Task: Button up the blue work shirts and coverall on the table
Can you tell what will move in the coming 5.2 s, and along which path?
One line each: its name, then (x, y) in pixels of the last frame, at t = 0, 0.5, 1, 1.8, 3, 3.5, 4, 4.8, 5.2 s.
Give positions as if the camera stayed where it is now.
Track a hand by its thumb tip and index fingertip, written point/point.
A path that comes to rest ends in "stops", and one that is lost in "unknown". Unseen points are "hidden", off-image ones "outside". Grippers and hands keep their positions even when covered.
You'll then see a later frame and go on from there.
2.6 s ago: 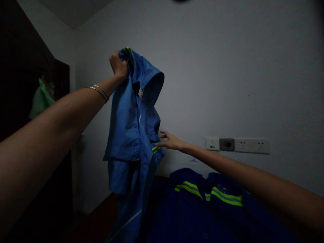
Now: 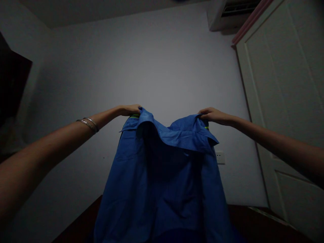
light blue work shirt with neon stripes: (165, 182) (167, 180) (168, 177) (178, 188) (188, 183) (189, 181) (189, 179) (168, 168) (171, 170)
left hand: (143, 118)/(145, 117) (147, 110)/(145, 112) (144, 103)/(144, 103) (149, 104)/(147, 105) (162, 108)/(147, 103) unknown
right hand: (199, 119)/(198, 120) (202, 129)/(192, 122) (197, 118)/(195, 119) (200, 123)/(194, 119) (197, 116)/(211, 115) unknown

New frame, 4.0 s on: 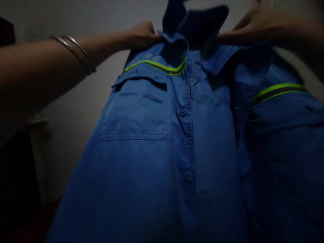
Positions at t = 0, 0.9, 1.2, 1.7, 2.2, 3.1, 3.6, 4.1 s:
light blue work shirt with neon stripes: (197, 148) (169, 131) (173, 137) (175, 144) (180, 145) (182, 149) stops
left hand: (164, 36)/(152, 44) (154, 87)/(149, 89) (160, 99)/(156, 103) (140, 118)/(138, 120) (129, 127)/(128, 126) (162, 119)/(162, 122) (176, 124)/(173, 126) (174, 125)/(174, 126)
right hand: (227, 31)/(228, 48) (173, 78)/(180, 80) (179, 96)/(183, 97) (195, 102)/(196, 104) (209, 105)/(211, 110) (189, 120)/(189, 122) (185, 119)/(185, 123) (183, 117)/(183, 122)

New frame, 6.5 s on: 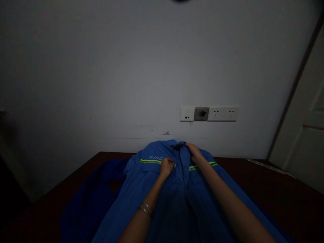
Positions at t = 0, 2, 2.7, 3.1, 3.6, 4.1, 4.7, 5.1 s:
light blue work shirt with neon stripes: (178, 190) (180, 193) (181, 193) (180, 195) (180, 196) (183, 202) stops
left hand: (174, 164)/(174, 162) (176, 161)/(178, 158) (177, 161)/(180, 160) stops

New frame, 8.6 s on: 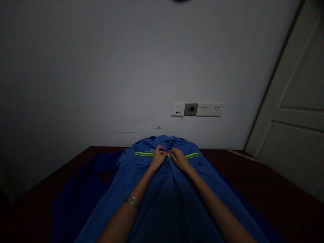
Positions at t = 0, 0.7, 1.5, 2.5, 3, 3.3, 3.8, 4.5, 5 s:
left hand: (167, 153)/(165, 150) (166, 154)/(166, 149) (170, 153)/(171, 149) (169, 155)/(169, 155) (169, 156)/(169, 155) (168, 157)/(169, 156) (169, 155)/(169, 156) (168, 157)/(169, 154) (155, 151)/(157, 149)

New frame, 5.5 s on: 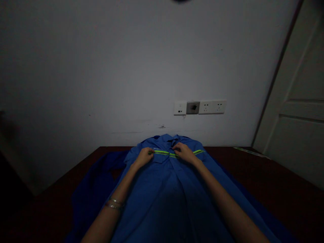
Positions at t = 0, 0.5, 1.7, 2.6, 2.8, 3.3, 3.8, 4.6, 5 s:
left hand: (153, 154)/(156, 152) (154, 155)/(157, 153) (153, 160)/(154, 159) (151, 152)/(152, 154) (150, 153)/(152, 154) (148, 153)/(149, 150) (150, 163)/(151, 161) (148, 158)/(150, 158) (149, 157)/(151, 156)
right hand: (176, 151)/(173, 149) (175, 152)/(171, 151) (171, 157)/(168, 157) (159, 153)/(156, 149) (154, 154)/(151, 151) stops

